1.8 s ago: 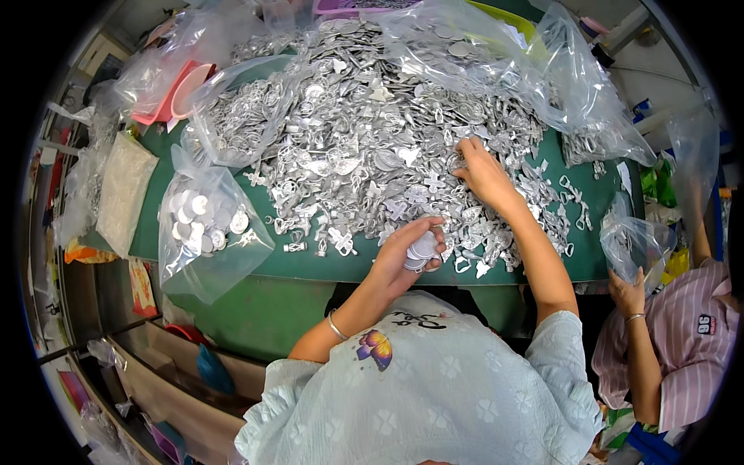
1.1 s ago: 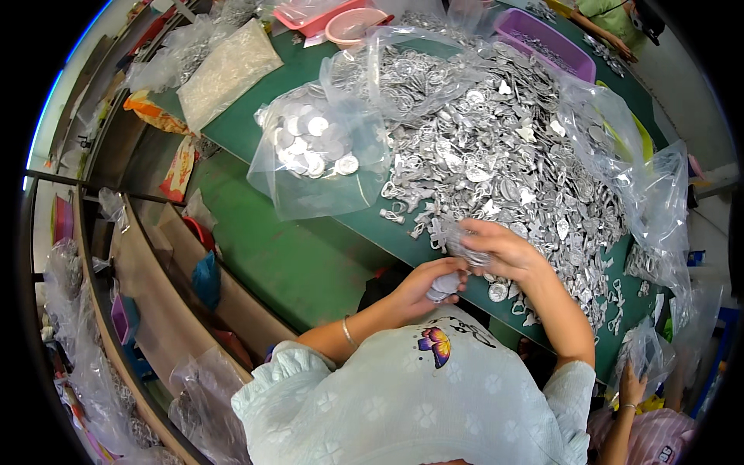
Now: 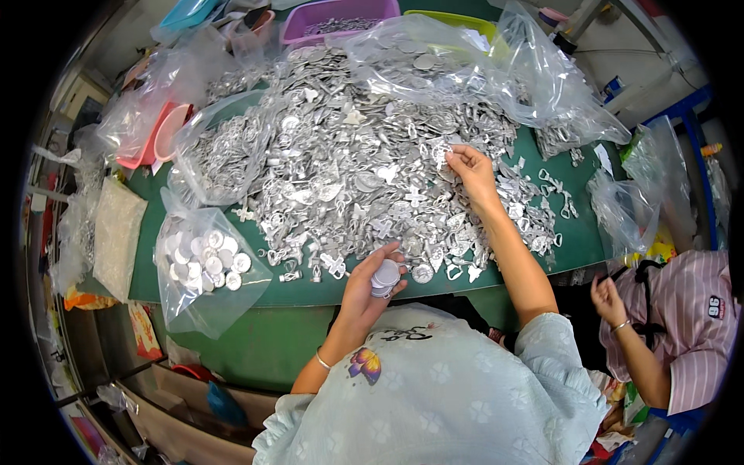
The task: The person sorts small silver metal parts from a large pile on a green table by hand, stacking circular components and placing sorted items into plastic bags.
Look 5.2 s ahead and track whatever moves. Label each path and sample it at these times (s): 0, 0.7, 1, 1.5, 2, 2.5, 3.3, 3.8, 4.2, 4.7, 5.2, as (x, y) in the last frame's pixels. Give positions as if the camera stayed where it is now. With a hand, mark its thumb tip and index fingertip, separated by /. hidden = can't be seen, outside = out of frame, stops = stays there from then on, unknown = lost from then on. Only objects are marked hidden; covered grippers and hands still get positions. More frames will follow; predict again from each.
stack of round silver discs: (385, 277) (393, 266) (390, 267) (389, 269) (390, 270) (395, 271) (393, 264) (393, 219) (396, 209) (405, 212) (435, 64)
left hand: (380, 253)/(396, 244) (394, 241)/(401, 231) (389, 241)/(399, 234) (391, 244)/(399, 234) (391, 244)/(398, 235) (394, 245)/(401, 236) (390, 239)/(404, 235) (369, 210)/(375, 184) (356, 209)/(358, 174) (364, 209)/(365, 172) (357, 215)/(362, 190)
right hand: (444, 158)/(445, 151) (435, 192)/(433, 183) (429, 199)/(429, 183) (424, 200)/(427, 182) (424, 201)/(427, 185) (427, 203)/(430, 189) (440, 200)/(441, 183) (417, 190)/(400, 176) (419, 185)/(394, 172) (412, 188)/(398, 180) (439, 54)/(430, 56)

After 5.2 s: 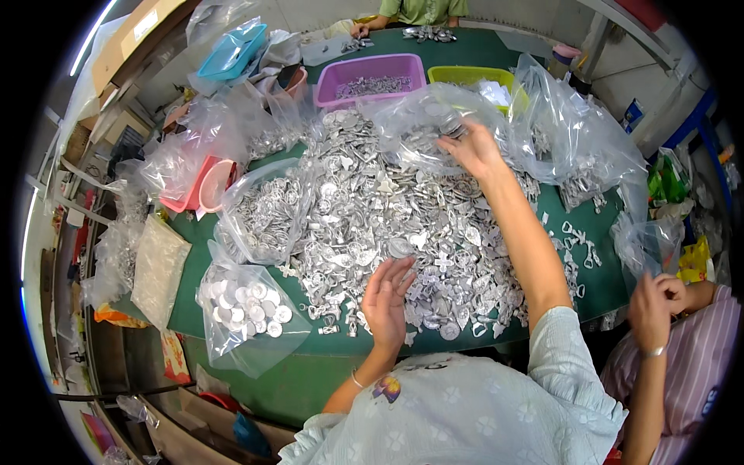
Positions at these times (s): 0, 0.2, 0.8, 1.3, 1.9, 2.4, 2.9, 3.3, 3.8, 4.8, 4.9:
small clear plastic bag with a few metal rings: (277, 116) (277, 116) (262, 125) (264, 113) (312, 124) (353, 171) (341, 210) (242, 127) (258, 134) stops
left hand: (385, 282)/(390, 259) (376, 281)/(376, 259) (279, 145)/(258, 142) (270, 108)/(271, 107) (290, 110)/(302, 116) (325, 165)/(342, 153) (306, 199)/(322, 193) (233, 114)/(243, 110) (256, 143)/(260, 138) (290, 154)/(278, 131) (317, 165)/(304, 135)
right hand: (456, 121)/(449, 121) (445, 165)/(440, 151) (470, 270)/(468, 254) (469, 270)/(470, 255) (470, 274)/(470, 264) (408, 242)/(397, 215) (405, 244)/(398, 236) (416, 257)/(411, 249) (423, 267)/(417, 262) (434, 294)/(432, 287) (445, 291)/(443, 283)

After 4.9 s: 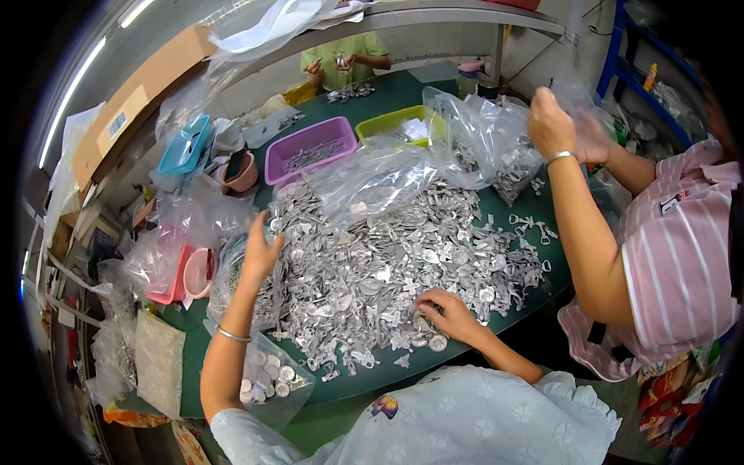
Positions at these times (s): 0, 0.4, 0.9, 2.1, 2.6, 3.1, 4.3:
left hand: (281, 235)/(264, 212) (332, 219)/(312, 208) (333, 219)/(312, 204) (388, 318)/(393, 286) (386, 322)/(392, 300) (378, 340)/(383, 322) (378, 312)/(369, 296)
right hand: (420, 308)/(417, 303) (439, 301)/(436, 296) (440, 315)/(438, 310) (402, 331)/(403, 302) (408, 322)/(409, 299) (424, 282)/(429, 281) (399, 277)/(402, 273)

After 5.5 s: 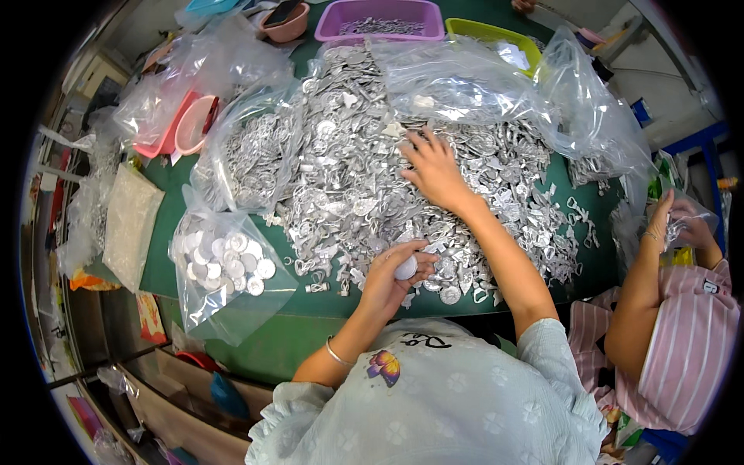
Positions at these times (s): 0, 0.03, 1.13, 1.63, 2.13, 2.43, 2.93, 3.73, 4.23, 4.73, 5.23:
round silver disc: (405, 267) (404, 268) (423, 255) (446, 219) (440, 218) (439, 218) (435, 218) (431, 222) (428, 222) stops
round silver disc: hidden hidden (476, 193) (464, 225) (461, 226) (462, 226) (452, 224) (454, 229) (453, 229) (452, 226) (462, 212)
left hand: (408, 248)/(423, 244) (407, 249)/(421, 244) (432, 237)/(436, 223) (437, 225)/(436, 214) (435, 219)/(433, 212) (433, 219)/(431, 211) (429, 221)/(429, 212) (425, 223)/(424, 215) (421, 224)/(421, 216) (418, 224)/(417, 216) (418, 225)/(415, 216)
right hand: (409, 171)/(406, 143) (408, 175)/(405, 148) (489, 186)/(479, 176) (453, 230)/(451, 203) (455, 235)/(454, 205) (456, 233)/(456, 207) (449, 235)/(447, 208) (454, 235)/(451, 213) (455, 234)/(451, 212) (453, 231)/(449, 210) (457, 224)/(462, 195)

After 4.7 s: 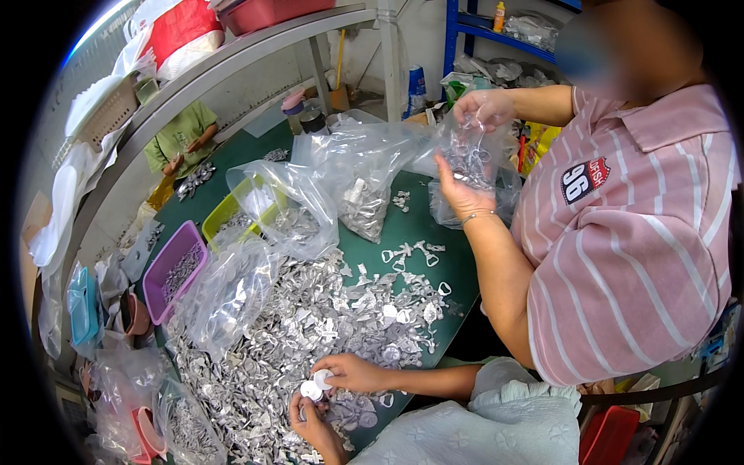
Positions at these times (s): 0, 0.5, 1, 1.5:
round silver disc: (323, 379) (320, 364) stops
right hand: (326, 382)/(311, 371) (323, 376)/(309, 354) stops

